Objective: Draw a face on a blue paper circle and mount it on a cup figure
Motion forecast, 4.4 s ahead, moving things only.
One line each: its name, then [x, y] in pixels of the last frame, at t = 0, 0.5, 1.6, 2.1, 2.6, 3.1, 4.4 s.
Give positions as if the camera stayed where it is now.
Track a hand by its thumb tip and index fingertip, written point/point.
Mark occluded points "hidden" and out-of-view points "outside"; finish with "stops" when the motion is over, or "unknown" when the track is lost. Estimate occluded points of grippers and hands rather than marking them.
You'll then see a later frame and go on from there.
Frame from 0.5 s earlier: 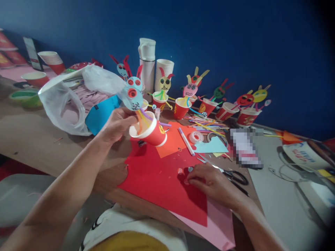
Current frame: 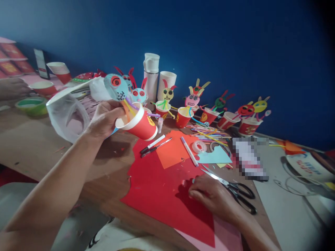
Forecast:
red paper cup figure with blue face: [137, 121] [149, 144] [162, 157] stops
small orange-red paper eye circle: [183, 160] [182, 159] hidden hidden [165, 161] [158, 150] hidden
left hand: [128, 112]/[130, 109] [148, 133]/[152, 132] [159, 143]/[166, 143] [146, 151]/[149, 151] [162, 163]/[164, 167] [155, 149]/[154, 154] [159, 130]/[166, 130]
right hand: [191, 189]/[191, 196] [186, 157]/[185, 158] [189, 158]/[186, 159] [188, 159]/[182, 156] [173, 161]/[164, 148] [167, 149]/[165, 142] [171, 133]/[171, 136]

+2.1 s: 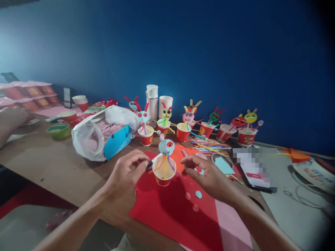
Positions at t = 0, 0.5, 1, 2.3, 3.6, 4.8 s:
small orange-red paper eye circle: hidden [166, 169] [160, 159] hidden hidden [166, 144]
left hand: [150, 162]/[153, 162] [164, 171]/[166, 175] [157, 159]/[157, 164] [161, 144]/[167, 143] [164, 147]/[168, 144] [168, 144]/[169, 146]
right hand: [186, 167]/[181, 165] [172, 169]/[164, 158] [167, 158]/[165, 153] [170, 145]/[170, 148] [167, 146]/[168, 149] [177, 139]/[175, 137]

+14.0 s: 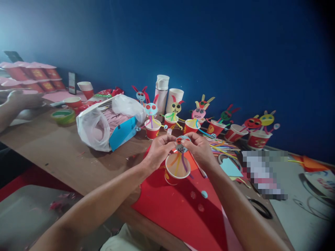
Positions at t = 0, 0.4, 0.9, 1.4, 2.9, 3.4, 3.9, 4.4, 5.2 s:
red paper cup figure with blue face: [178, 167] [178, 167] [177, 166] [177, 166] [186, 150] stops
small orange-red paper eye circle: [178, 141] [178, 141] [178, 141] [178, 141] [170, 139] [172, 144] [176, 171] [174, 173] [178, 189]
left hand: [181, 143]/[179, 143] [180, 144]/[178, 144] [179, 145]/[178, 145] [174, 140]/[174, 138] [169, 138]/[169, 140] [172, 141]/[171, 143] [174, 169]/[175, 167] [172, 166]/[172, 169] [167, 151]/[159, 153]
right hand: [182, 141]/[181, 141] [182, 141]/[182, 141] [181, 141]/[182, 141] [181, 140]/[181, 140] [196, 130]/[194, 128] [205, 125]/[201, 124] [191, 170]/[183, 168] [186, 179]/[183, 181] [196, 178]/[191, 180]

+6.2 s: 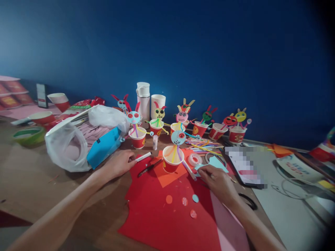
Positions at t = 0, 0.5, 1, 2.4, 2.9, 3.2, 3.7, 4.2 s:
white glue stick: [155, 142] [155, 142] [155, 142] [180, 209] [190, 181] [190, 186] [189, 177] [182, 181]
left hand: [138, 160]/[135, 163] [139, 153]/[135, 159] [136, 150]/[135, 150] [173, 213]/[173, 217] [155, 241]/[155, 241] [164, 231]/[165, 231] [157, 209]/[167, 199] [171, 190]/[171, 190]
right hand: [201, 169]/[198, 173] [210, 163]/[207, 163] [216, 154]/[214, 155] [181, 223]/[179, 215] [196, 188]/[187, 173] [187, 194]/[180, 180] [187, 182]/[188, 182] [183, 193]/[179, 177]

